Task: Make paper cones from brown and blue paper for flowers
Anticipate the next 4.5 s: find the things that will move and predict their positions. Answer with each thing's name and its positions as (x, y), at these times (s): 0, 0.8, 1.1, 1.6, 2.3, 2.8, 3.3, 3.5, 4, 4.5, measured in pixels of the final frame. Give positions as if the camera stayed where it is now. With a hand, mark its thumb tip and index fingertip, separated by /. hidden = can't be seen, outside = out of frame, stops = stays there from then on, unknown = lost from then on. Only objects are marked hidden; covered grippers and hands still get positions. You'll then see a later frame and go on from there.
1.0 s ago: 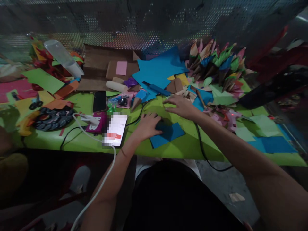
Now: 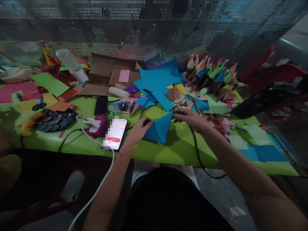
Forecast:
blue folded paper square: (160, 128) (166, 139) (167, 131) (163, 127) (163, 125) (163, 128) (167, 131) stops
left hand: (152, 122)/(151, 125) (170, 123)/(166, 127) (167, 114)/(163, 119) (160, 112)/(158, 116) (162, 109)/(159, 112) (161, 112)/(161, 116) (166, 116)/(164, 120) stops
right hand: (171, 116)/(171, 116) (170, 116)/(175, 121) (180, 103)/(181, 107) (179, 90)/(185, 93) (212, 79)/(211, 87) (175, 87)/(172, 86) (159, 93)/(159, 88) (155, 87)/(156, 86) (168, 90)/(165, 90) (175, 88)/(175, 86)

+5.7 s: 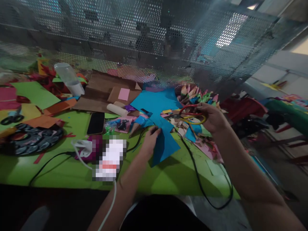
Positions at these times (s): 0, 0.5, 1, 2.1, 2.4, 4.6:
red and yellow handled scissors: (188, 116) (177, 131) (179, 133) (182, 136) (183, 137) (179, 145)
right hand: (195, 110)/(197, 109) (180, 136)/(178, 134) (182, 138)/(179, 137) (173, 147)/(175, 135) (173, 147)/(175, 137) (174, 147)/(171, 146)

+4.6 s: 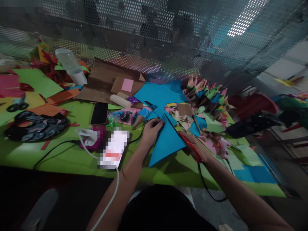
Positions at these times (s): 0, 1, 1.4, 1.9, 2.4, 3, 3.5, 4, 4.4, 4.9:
blue folded paper square: (167, 143) (166, 144) (166, 144) (165, 146) (165, 146) (166, 142) (168, 132) (164, 128) stops
red and yellow handled scissors: (183, 138) (182, 138) (182, 138) (182, 138) (182, 138) (186, 133) (188, 125) (192, 134) (195, 140) (195, 141)
left hand: (166, 121)/(162, 124) (167, 121)/(161, 125) (166, 121)/(161, 125) (167, 123)/(162, 127) (168, 124)/(164, 127) (164, 121)/(161, 125) (174, 129)/(169, 129) (170, 124)/(164, 123) stops
right hand: (178, 140)/(175, 139) (176, 139)/(177, 141) (176, 139)/(176, 141) (175, 139)/(177, 141) (174, 138)/(178, 142) (179, 133)/(176, 131) (175, 134)/(178, 125) unknown

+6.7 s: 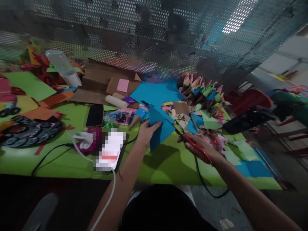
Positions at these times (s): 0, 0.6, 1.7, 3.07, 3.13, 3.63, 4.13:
blue folded paper square: (160, 128) (162, 130) (163, 132) (166, 137) (167, 137) (163, 133) (161, 131)
red and yellow handled scissors: (187, 139) (185, 138) (184, 137) (193, 118) (190, 116) (184, 108) (160, 104)
left hand: (164, 122)/(160, 121) (167, 125)/(163, 123) (169, 127)/(165, 126) (173, 132)/(168, 132) (174, 134)/(169, 133) (168, 128)/(164, 128) (157, 121)/(156, 121)
right hand: (183, 145)/(178, 144) (180, 142)/(178, 144) (178, 142)/(180, 144) (180, 123)/(184, 116) (177, 124)/(180, 115) (171, 110)/(174, 105) (161, 103)/(160, 103)

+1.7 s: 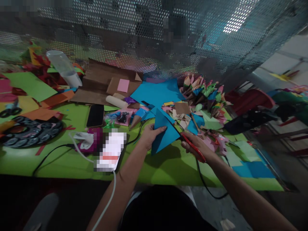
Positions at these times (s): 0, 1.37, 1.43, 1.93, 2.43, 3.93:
blue folded paper square: (164, 132) (166, 137) (167, 138) (163, 133) (162, 132) (181, 146)
red and yellow handled scissors: (185, 137) (194, 118) (191, 117) (185, 108) (161, 104) (166, 104)
left hand: (169, 127)/(165, 127) (174, 133)/(169, 132) (175, 134)/(170, 133) (169, 128)/(165, 128) (157, 121)/(157, 121) (168, 155)/(172, 141)
right hand: (179, 143)/(181, 144) (181, 124)/(184, 116) (178, 124)/(181, 115) (172, 110)/(175, 106) (162, 103)/(160, 103) (189, 145)/(188, 139)

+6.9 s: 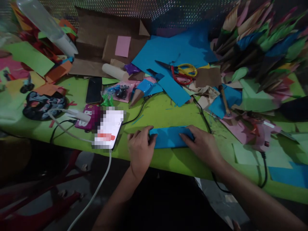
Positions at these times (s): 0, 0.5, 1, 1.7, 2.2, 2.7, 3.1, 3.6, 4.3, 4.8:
left hand: (153, 134)/(153, 128) (153, 133)/(153, 129) (153, 133)/(153, 130) (157, 136)/(162, 134) (172, 164)/(172, 143) (167, 159)/(169, 142) (148, 161)/(155, 147) (155, 157)/(155, 142) (153, 152)/(159, 144) (154, 157)/(164, 149)
right hand: (181, 132)/(186, 137) (181, 132)/(185, 132) (185, 131)/(185, 127) (183, 131)/(184, 133) (183, 130)/(183, 130) (180, 163)/(174, 146) (190, 161)/(182, 146) (182, 150)/(177, 136) (194, 153)/(182, 156) (195, 153)/(184, 151)

